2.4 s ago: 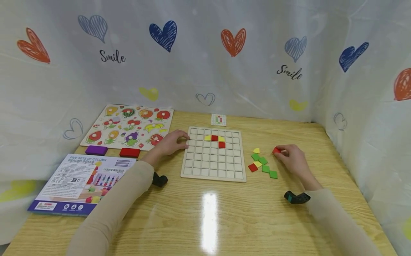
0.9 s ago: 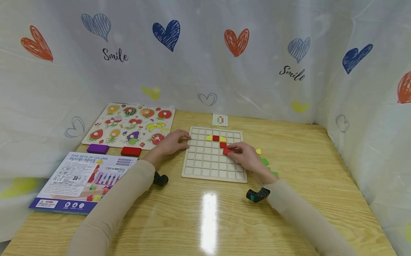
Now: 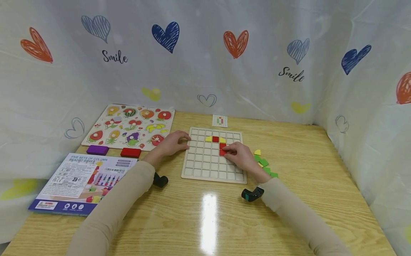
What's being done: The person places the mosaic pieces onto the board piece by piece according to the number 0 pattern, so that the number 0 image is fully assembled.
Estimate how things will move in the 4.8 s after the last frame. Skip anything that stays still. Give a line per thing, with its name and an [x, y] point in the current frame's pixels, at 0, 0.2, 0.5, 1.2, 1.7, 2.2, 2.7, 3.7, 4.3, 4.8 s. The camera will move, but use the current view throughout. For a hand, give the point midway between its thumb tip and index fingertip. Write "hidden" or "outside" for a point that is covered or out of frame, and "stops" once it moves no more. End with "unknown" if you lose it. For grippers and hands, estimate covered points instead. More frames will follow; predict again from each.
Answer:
red square tile: [254, 169] [254, 169] [254, 169] [254, 169] [254, 169] [254, 169] [253, 169] [254, 174] [254, 172] [240, 163]
right hand: [222, 153] [222, 152] [222, 152] [231, 152] [248, 167] [258, 174] [254, 169] [251, 174] [253, 173] [239, 163]

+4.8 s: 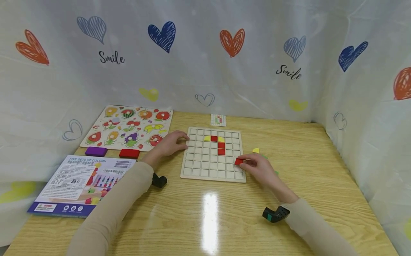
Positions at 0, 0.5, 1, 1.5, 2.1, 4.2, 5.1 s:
red square tile: [239, 162] [226, 159] [223, 159] stops
right hand: [238, 162] [225, 158] [222, 159] [221, 159] [220, 159] [257, 166] [255, 166]

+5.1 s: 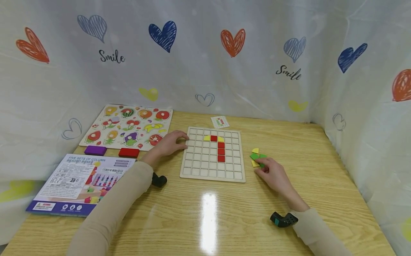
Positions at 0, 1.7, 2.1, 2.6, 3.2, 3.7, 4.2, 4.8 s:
yellow quarter-circle tile: [255, 164] [253, 173] [255, 174] [254, 176] [235, 167] [223, 169] stops
right hand: [254, 166] [247, 174] [249, 176] [251, 176] [233, 169] [220, 169] stops

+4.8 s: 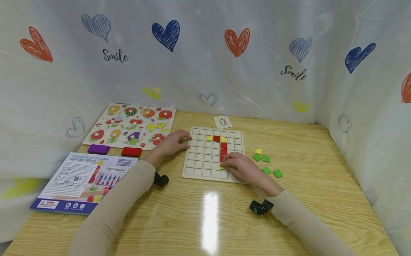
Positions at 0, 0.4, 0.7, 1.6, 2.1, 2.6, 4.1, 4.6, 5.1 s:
right hand: [221, 168] [221, 168] [220, 168] [218, 168] [221, 167] [225, 166] [275, 174] [275, 176] [275, 169]

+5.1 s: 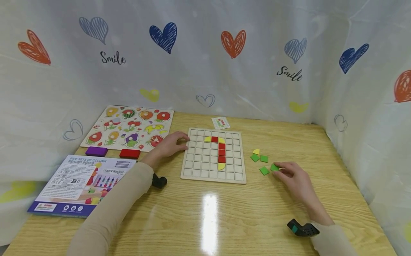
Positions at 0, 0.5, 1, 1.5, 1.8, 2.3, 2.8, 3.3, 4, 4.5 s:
green square tile: [275, 167] [244, 164] [219, 167] [213, 166] stops
right hand: [272, 168] [243, 165] [219, 167] [213, 167] [213, 166] [213, 166] [233, 157] [261, 152] [258, 151] [254, 146]

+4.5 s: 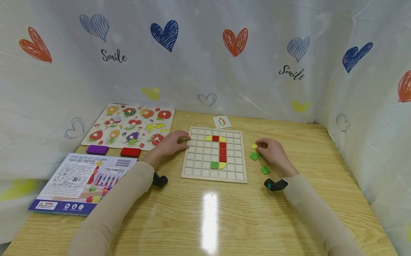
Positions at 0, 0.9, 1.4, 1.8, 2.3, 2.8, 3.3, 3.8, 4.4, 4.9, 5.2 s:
yellow quarter-circle tile: [254, 146] [252, 145] [250, 145] [234, 151] [213, 162] [206, 164] stops
right hand: [256, 146] [250, 145] [249, 146] [232, 152] [211, 163] [204, 165] [204, 165] [205, 164] [250, 157] [264, 167] [262, 168]

